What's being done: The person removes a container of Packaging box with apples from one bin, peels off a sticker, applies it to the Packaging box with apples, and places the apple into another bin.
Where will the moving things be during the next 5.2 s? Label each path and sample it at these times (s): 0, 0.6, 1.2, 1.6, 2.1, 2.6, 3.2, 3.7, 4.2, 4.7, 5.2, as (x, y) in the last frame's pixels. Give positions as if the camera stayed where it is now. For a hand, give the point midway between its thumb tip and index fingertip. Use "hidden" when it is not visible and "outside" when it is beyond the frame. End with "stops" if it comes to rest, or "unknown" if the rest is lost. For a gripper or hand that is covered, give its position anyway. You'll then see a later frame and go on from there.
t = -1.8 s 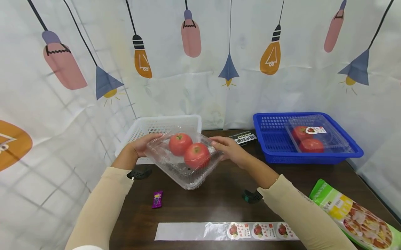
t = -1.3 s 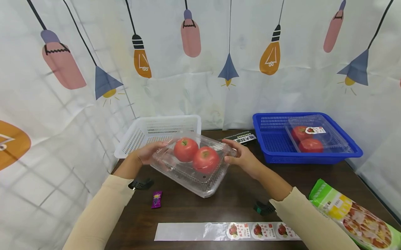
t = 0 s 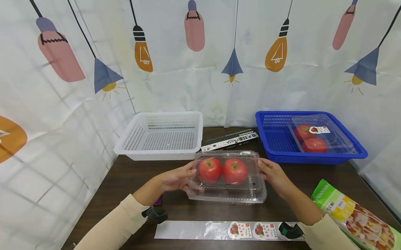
clear plastic box with two apples: (226, 177) (234, 174) stops
long white sticker backing strip: (229, 230) (229, 230) (229, 230) (229, 230) (229, 230) (229, 230) (227, 222) (226, 221) (222, 220) (222, 215) (220, 215)
apple label sticker: (239, 230) (239, 230) (239, 230) (239, 230) (239, 230) (239, 230) (239, 230) (239, 230) (239, 230) (233, 217) (231, 217)
left hand: (193, 166) (201, 167) (203, 169) (204, 170) (200, 168) (193, 208) (202, 229) (212, 222) (213, 218) (218, 208) (217, 205)
right hand: (250, 162) (254, 161) (254, 160) (255, 160) (258, 161) (262, 185) (274, 227) (270, 225) (256, 225) (223, 214) (219, 221)

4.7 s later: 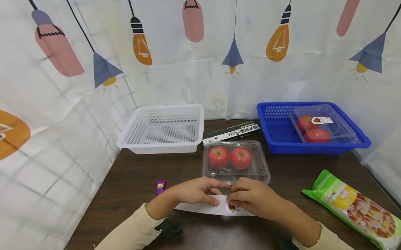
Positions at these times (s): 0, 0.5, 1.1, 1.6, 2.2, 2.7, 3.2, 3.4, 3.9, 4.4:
long white sticker backing strip: (223, 206) (221, 206) (223, 208) (225, 210) stops
apple label sticker: (233, 207) (231, 206) (235, 207) (243, 206) (249, 202) (251, 193) (247, 181) (248, 174) (240, 162) (236, 160)
left hand: (219, 199) (219, 196) (214, 205) (215, 210) (214, 212) (207, 204) (200, 177) (200, 171) (201, 166) (201, 166)
right hand: (224, 204) (220, 211) (231, 211) (242, 205) (250, 195) (249, 185) (244, 170) (240, 164) (230, 158) (226, 156)

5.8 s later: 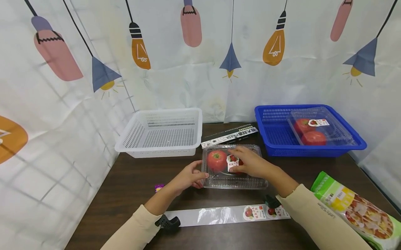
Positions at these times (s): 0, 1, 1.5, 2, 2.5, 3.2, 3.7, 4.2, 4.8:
left hand: (200, 169) (200, 169) (200, 169) (200, 169) (199, 171) (201, 183) (201, 169) (206, 165) unknown
right hand: (222, 162) (224, 151) (229, 154) (229, 160) (229, 156) (238, 154) (246, 163) (245, 166) unknown

